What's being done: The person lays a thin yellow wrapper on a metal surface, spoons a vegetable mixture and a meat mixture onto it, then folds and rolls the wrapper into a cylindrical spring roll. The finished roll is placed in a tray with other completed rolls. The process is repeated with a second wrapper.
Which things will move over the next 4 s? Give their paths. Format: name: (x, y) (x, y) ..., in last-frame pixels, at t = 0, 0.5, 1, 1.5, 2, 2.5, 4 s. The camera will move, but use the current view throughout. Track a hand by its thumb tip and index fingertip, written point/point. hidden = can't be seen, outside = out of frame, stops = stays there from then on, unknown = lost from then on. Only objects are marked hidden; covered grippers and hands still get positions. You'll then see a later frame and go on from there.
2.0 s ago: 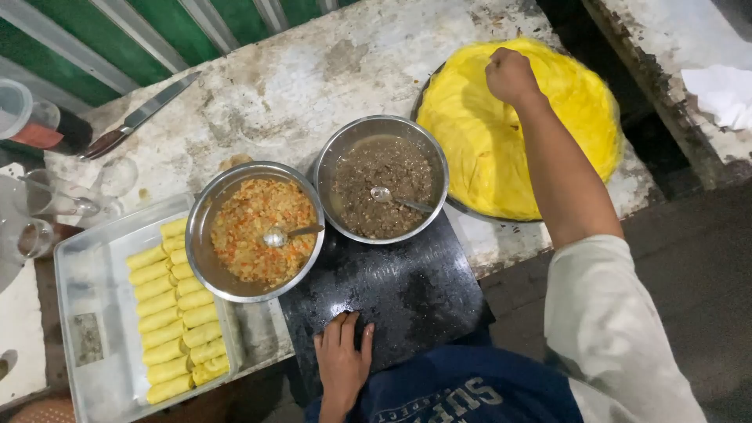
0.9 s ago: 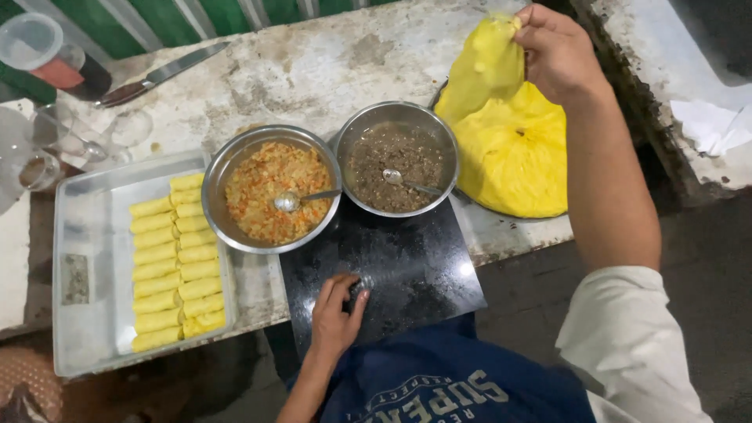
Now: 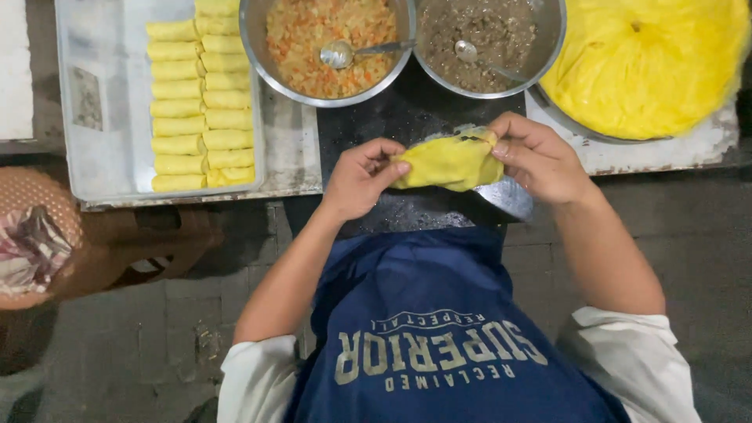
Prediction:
thin yellow wrapper: (447, 163) (415, 169) (405, 161) stops
larger metal spoon: (358, 52) (358, 52) (358, 52) (358, 52) (358, 52) (357, 51) (334, 76)
left hand: (404, 165)/(406, 153) (381, 137)/(385, 134) (373, 124)/(375, 119) (396, 165)/(396, 139) (361, 188)/(360, 160) (329, 132)/(319, 117) (328, 103)/(314, 97)
right hand: (496, 148)/(488, 143) (460, 138)/(454, 132) (444, 124)/(436, 117) (432, 186)/(429, 160) (473, 185)/(468, 171) (366, 62)/(372, 56) (362, 77)/(369, 89)

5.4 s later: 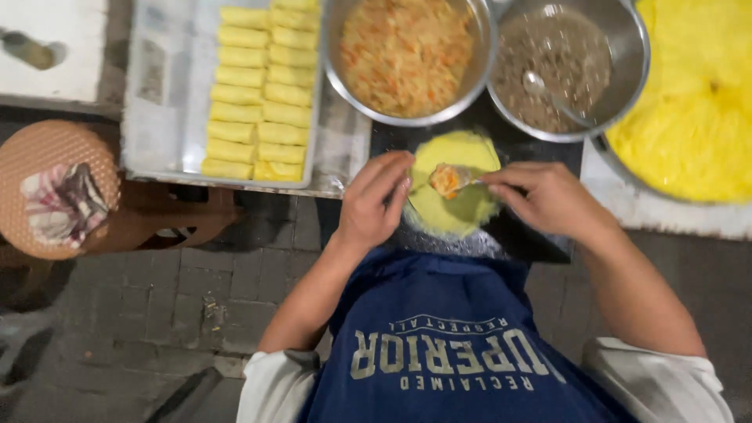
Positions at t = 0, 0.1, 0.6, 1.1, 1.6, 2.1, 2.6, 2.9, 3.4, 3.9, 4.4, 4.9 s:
larger metal spoon: (469, 180) (476, 192) (481, 209) (483, 199) (493, 213) (497, 217) (491, 218) (497, 220) (508, 218) (473, 76) (417, 58) (416, 71)
portion of orange vegetable filling: (444, 180) (452, 195) (457, 204) (462, 213) (458, 210) hidden hidden hidden (458, 209) stops
left hand: (412, 180)/(416, 158) (438, 202)/(447, 187) (459, 220)/(472, 206) (453, 220)/(465, 205) (446, 215)/(449, 215) (487, 223)/(498, 214) (482, 226)/(486, 218) (469, 218)/(471, 211) (445, 219)/(453, 208) (440, 215)/(443, 211) (434, 213)/(441, 207) (461, 221)/(458, 201)
right hand: (494, 189)/(480, 181) (499, 205)/(487, 195) (500, 223)/(492, 217) (506, 215)/(494, 208) (509, 228)/(502, 220) (506, 224)/(499, 224) (508, 227)/(501, 223) (510, 230)/(505, 227) (521, 233)/(519, 227) (502, 93)/(499, 85) (459, 64)/(446, 68) (429, 72)/(451, 91)

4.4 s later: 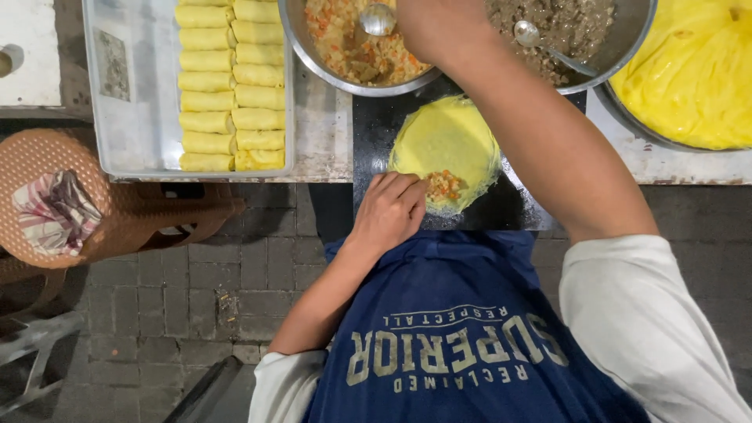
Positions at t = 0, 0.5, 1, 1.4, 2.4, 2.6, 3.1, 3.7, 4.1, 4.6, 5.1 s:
larger metal spoon: (391, 22) (388, 37) (394, 44) stops
left hand: (423, 191)/(429, 185) (452, 197)/(447, 177) (442, 200)/(443, 176) (442, 199)/(444, 178) (444, 190)/(447, 185) (439, 189)/(445, 182) (435, 193)/(437, 181) (421, 190)/(430, 179) (421, 188)/(420, 184) (410, 206)/(409, 198) (394, 196)/(383, 183)
right hand: (437, 24)/(423, 30) (402, 36)/(427, 56) (465, 173)/(463, 158) (445, 202)/(441, 175) (446, 193)/(445, 187) (453, 195)/(448, 187) (458, 192)/(456, 185) (470, 188)/(470, 180) (482, 193)/(472, 188) (477, 213)/(478, 199) (526, 204)/(540, 178)

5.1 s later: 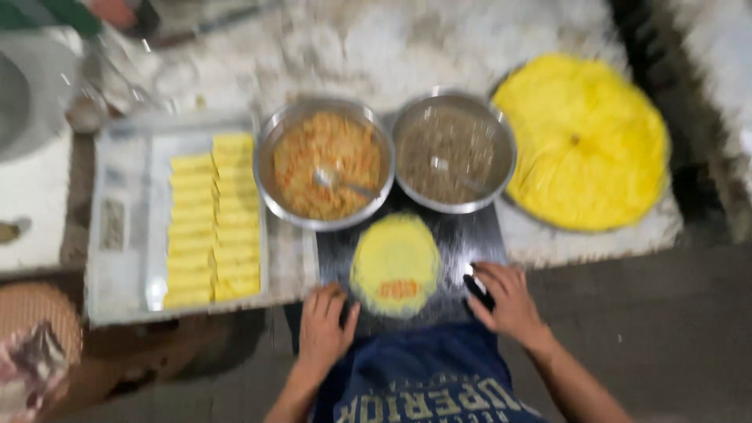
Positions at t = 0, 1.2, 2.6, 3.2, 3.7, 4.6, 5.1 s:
smaller metal spoon: (458, 175) (458, 175) (477, 156) (457, 174) (459, 185) (462, 195) (464, 188)
right hand: (470, 297)/(475, 274) (532, 228)/(536, 218) (483, 173)/(477, 166) (466, 176)/(455, 177) (466, 185)/(458, 184) (470, 198)/(461, 192) (481, 188)/(471, 189)

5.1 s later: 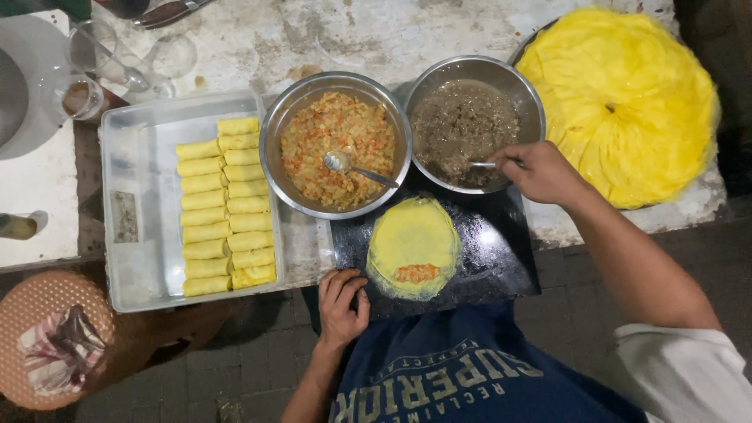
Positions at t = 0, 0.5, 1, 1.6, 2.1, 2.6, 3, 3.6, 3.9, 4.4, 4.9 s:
smaller metal spoon: (483, 165) (491, 161) (489, 176) (433, 248) (434, 256) (436, 255) (446, 253) (448, 257) (451, 259) stops
portion of brown minced meat filling: hidden hidden (465, 175) (413, 250) (415, 259) (416, 258) (423, 257) stops
left hand: (362, 289)/(368, 284) (363, 289)/(368, 284) (362, 288)/(368, 284) (369, 277)/(366, 272) (407, 267)/(412, 260) (416, 270)/(421, 264) (406, 263)/(404, 252) (426, 265)/(424, 261) (425, 271)/(425, 266) (416, 273)/(416, 267) (430, 272)/(429, 267)
right hand: (502, 165)/(492, 166) (511, 160)/(502, 161) (510, 177)/(500, 175) (456, 247)/(446, 248) (447, 262)/(440, 257) (453, 261)/(445, 257) (471, 260)/(461, 256) (467, 263)/(460, 260) (471, 266)/(465, 262) (480, 265)/(472, 261) (474, 265)/(466, 260)

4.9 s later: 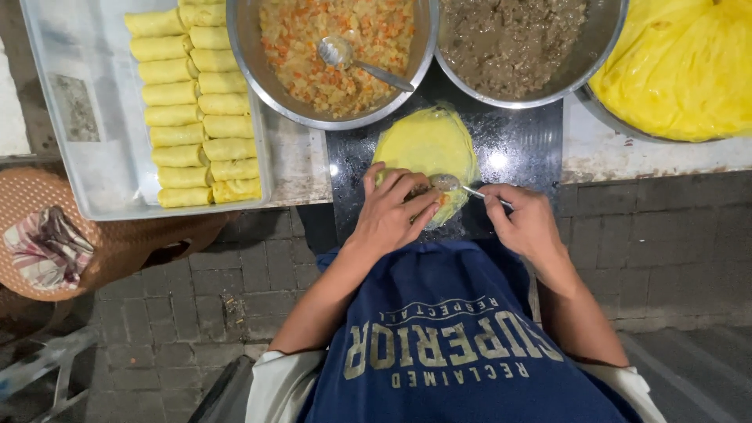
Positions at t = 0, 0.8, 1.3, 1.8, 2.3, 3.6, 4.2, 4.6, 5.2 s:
smaller metal spoon: (469, 190) (479, 188) (557, 86) (530, 43) (540, 67) stops
left hand: (438, 204)/(438, 197) (408, 199)/(407, 187) (405, 197)/(406, 192) (393, 201)/(398, 190) (405, 215)/(401, 207) (425, 216)/(421, 216) (416, 214)/(413, 214) (420, 195)/(420, 190) (412, 179)/(411, 175)
right hand: (490, 197)/(482, 191) (503, 195)/(493, 190) (598, 110)/(579, 93) (551, 50)/(539, 39) (563, 69)/(576, 73) (438, 215)/(441, 210) (435, 215)/(441, 213) (421, 212)/(435, 199) (431, 184)/(428, 176)

